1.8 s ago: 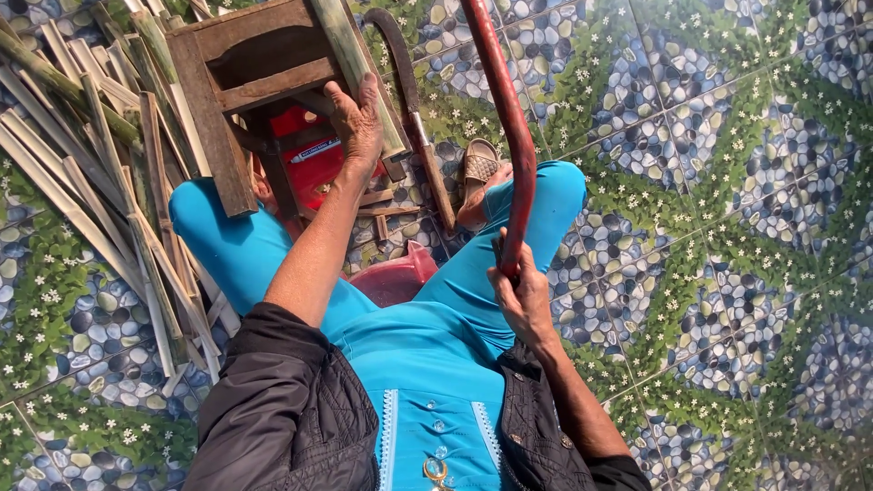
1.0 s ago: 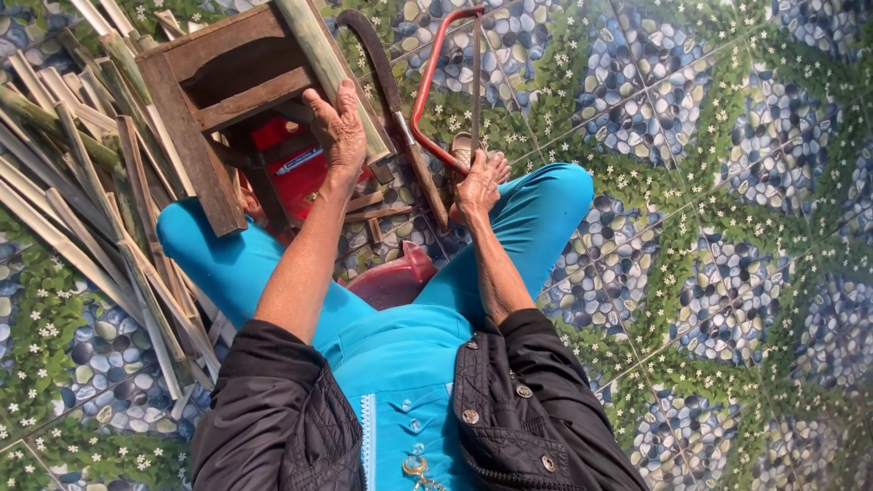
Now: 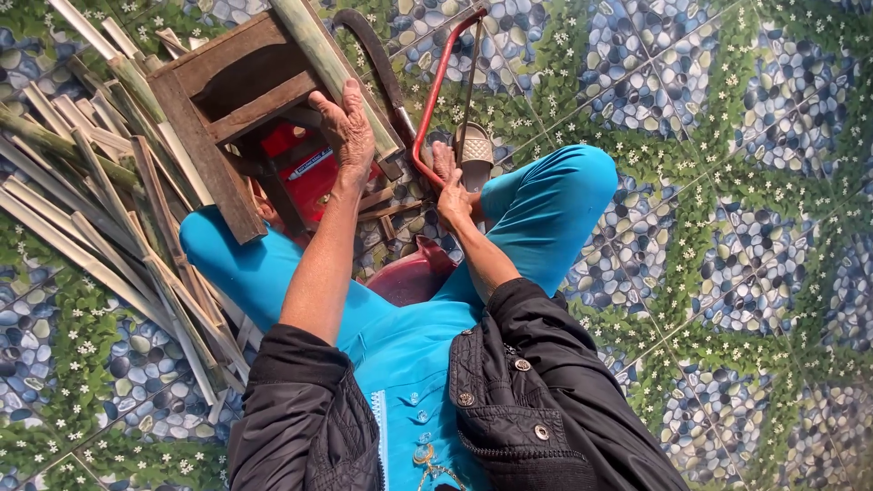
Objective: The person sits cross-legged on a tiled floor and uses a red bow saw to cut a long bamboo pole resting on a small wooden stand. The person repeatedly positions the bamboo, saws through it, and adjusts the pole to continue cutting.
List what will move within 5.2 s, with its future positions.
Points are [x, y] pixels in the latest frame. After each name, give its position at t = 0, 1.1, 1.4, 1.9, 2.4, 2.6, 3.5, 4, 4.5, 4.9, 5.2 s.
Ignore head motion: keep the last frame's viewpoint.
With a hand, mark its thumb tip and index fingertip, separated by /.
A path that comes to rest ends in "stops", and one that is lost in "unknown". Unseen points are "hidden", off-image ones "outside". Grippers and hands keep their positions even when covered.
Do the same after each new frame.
red bow saw: [445, 93] [428, 85] [437, 87] [475, 100] [472, 110] [469, 112] [447, 115] stops
left hand: [349, 81]/[340, 97] [345, 84]/[331, 99] [347, 88]/[332, 102] [352, 87]/[338, 101] [353, 85]/[338, 97] [353, 86]/[339, 99] [353, 97]/[340, 109] [349, 99]/[340, 111] [341, 97]/[335, 107] [356, 116]/[322, 108] [361, 131]/[339, 104]
right hand: [457, 172]/[456, 175] [434, 193]/[456, 162] [434, 165]/[470, 160] [442, 178]/[468, 182] [426, 208]/[445, 202] [429, 212]/[443, 210] [377, 87]/[379, 57] [326, 93]/[327, 60] [335, 70]/[319, 61] [335, 79]/[320, 58] [332, 79]/[318, 56]

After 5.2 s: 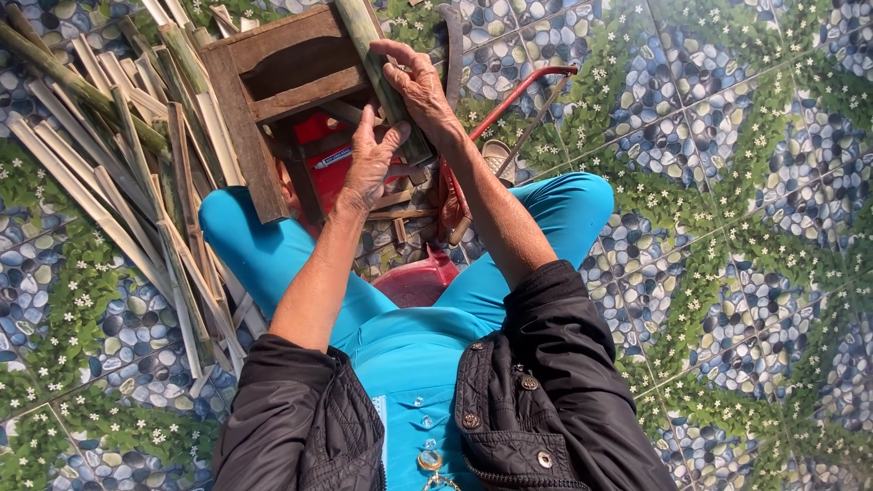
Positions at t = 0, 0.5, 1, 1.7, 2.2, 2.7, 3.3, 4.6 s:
right hand: [385, 71]/[374, 47] [426, 123]/[414, 92] [419, 165]/[427, 133] [414, 161]/[423, 136] [414, 159]/[424, 133] [412, 161]/[423, 135] [413, 162]/[423, 135] [400, 76]/[414, 59]

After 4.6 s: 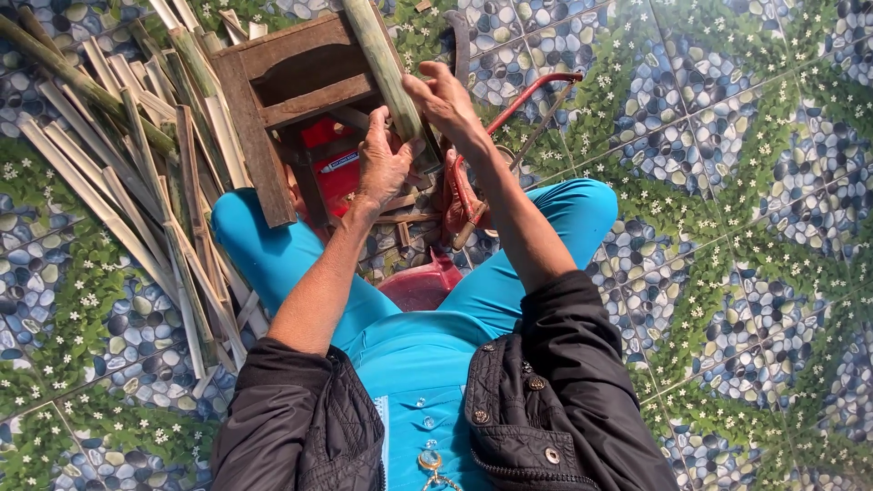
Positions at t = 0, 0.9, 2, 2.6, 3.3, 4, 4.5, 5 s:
long green bamboo pole: [382, 61] [376, 58] [377, 51] [372, 56] [377, 60] [374, 61] [366, 51] [370, 54]
small wooden stool: [314, 98] [312, 101] [314, 96] [312, 109] [315, 109] [316, 123] [313, 132] [321, 138]
left hand: [418, 145]/[395, 109] [415, 140]/[395, 122] [350, 22]/outside [357, 60]/[351, 75] [385, 67]/[373, 76] [390, 74]/[379, 90] [383, 83]/[373, 98] [373, 111]/[370, 114]
right hand: [407, 80]/[420, 65] [374, 83]/[378, 55] [378, 78]/[384, 53] [375, 86]/[382, 60] [380, 90]/[390, 62] [402, 41]/[395, 30] [366, 10]/[371, 25] [357, 22]/[377, 32]

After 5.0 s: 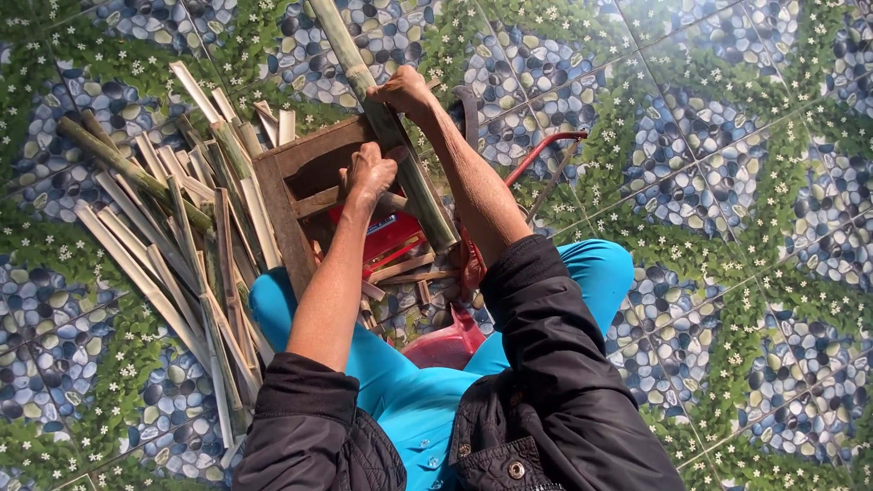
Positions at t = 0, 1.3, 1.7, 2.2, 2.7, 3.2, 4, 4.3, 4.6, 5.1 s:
long green bamboo pole: [382, 120] [384, 121] [385, 119] [385, 120] [389, 124] [396, 133] [408, 127] stops
small wooden stool: [341, 194] [341, 183] [340, 182] [338, 179] [338, 180] [339, 183] [338, 165] [334, 158] [333, 152] [335, 150]
left hand: [385, 166]/[383, 170] [400, 138]/[391, 148] [388, 154]/[390, 158] [385, 147]/[387, 156] [395, 137]/[385, 158] [404, 145]/[391, 160] [414, 162]/[399, 170] [406, 161]/[386, 166] [406, 166]/[387, 168] [386, 146]/[382, 136]
right hand: [370, 95]/[387, 102] [382, 115]/[371, 93] [377, 114]/[370, 101] [367, 120]/[389, 116] [373, 119]/[378, 131] [381, 124]/[385, 135] [391, 122]/[402, 135] [401, 125]/[407, 138] [402, 129]/[419, 138] [401, 127]/[420, 137]

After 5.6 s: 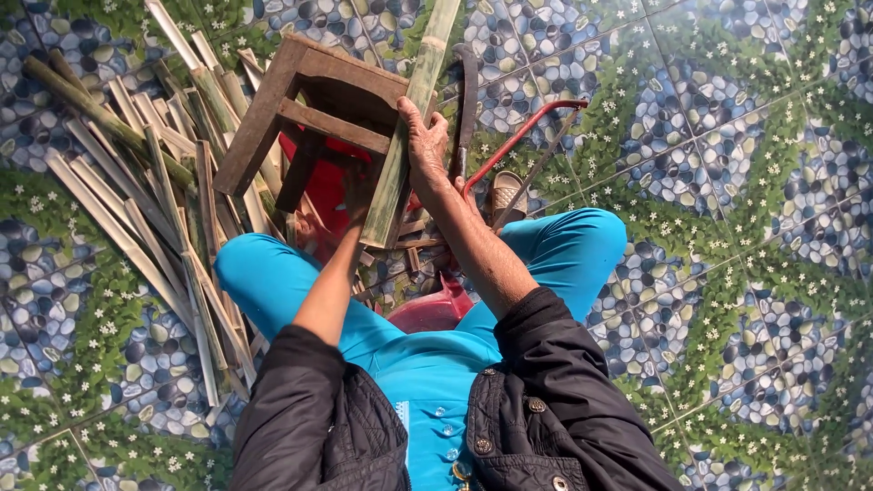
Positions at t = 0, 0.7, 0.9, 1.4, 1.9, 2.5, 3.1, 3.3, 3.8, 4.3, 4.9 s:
left hand: [362, 184]/[361, 168] [376, 156]/[372, 168] [382, 159]/[375, 155] [376, 154]/[375, 160] [377, 251]/[367, 244] [370, 253]/[361, 248] [361, 195]/[350, 188] [355, 190]/[350, 184] [349, 197]/[346, 185] [356, 149]/[353, 143] [366, 157]/[372, 164]

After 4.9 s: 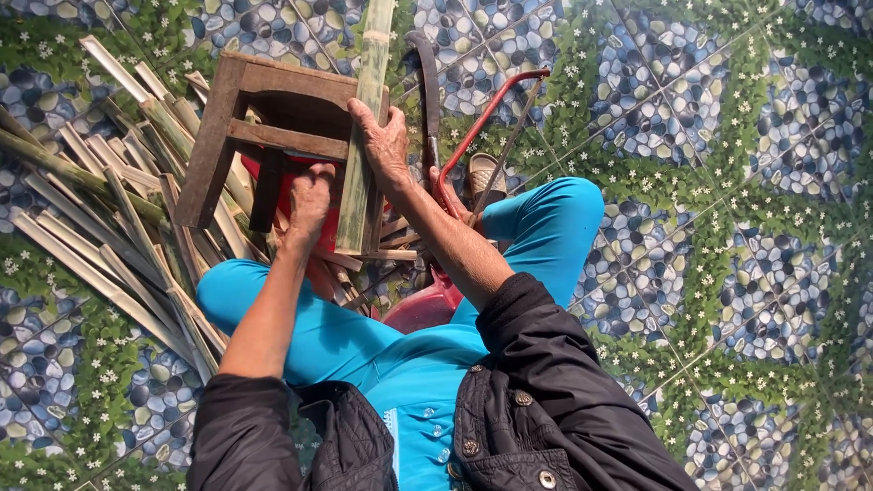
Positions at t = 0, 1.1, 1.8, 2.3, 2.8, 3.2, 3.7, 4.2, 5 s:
long green bamboo pole: [367, 109] [373, 135] [381, 135] [374, 141] [365, 148] stops
small wooden stool: [285, 140] [299, 128] [293, 131] [296, 141] [300, 145] [302, 145] [303, 140] [307, 143] [306, 146]
left hand: [324, 171]/[333, 177] [351, 218]/[346, 174] [330, 233]/[330, 183] [319, 232]/[315, 197] [284, 276]/[267, 258] [315, 280]/[286, 268] [293, 258]/[270, 234] [282, 263]/[247, 244] [267, 256]/[260, 253]
right hand: [351, 102]/[380, 109] [370, 120]/[396, 131] [358, 144]/[383, 153] [359, 148]/[384, 156] [354, 148]/[382, 155] [357, 149]/[384, 154] [359, 149]/[392, 150] [350, 150]/[377, 163] [348, 154]/[377, 162]

